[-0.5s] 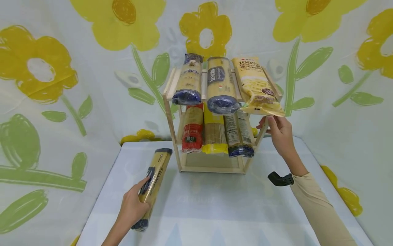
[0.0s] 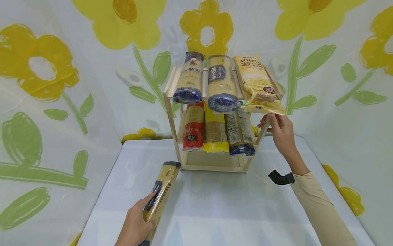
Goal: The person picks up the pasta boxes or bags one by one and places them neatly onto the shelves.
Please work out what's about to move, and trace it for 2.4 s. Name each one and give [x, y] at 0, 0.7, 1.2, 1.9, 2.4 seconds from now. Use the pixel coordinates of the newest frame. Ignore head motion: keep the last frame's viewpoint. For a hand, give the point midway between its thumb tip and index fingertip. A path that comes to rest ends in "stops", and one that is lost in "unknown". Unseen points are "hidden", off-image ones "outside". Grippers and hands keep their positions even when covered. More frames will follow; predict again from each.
spaghetti bag with dark blue ends and label: [159, 202] [180, 195] [192, 177] [199, 159] [201, 158]
left hand: [152, 209] [173, 200] [187, 178] [198, 158] [200, 152]

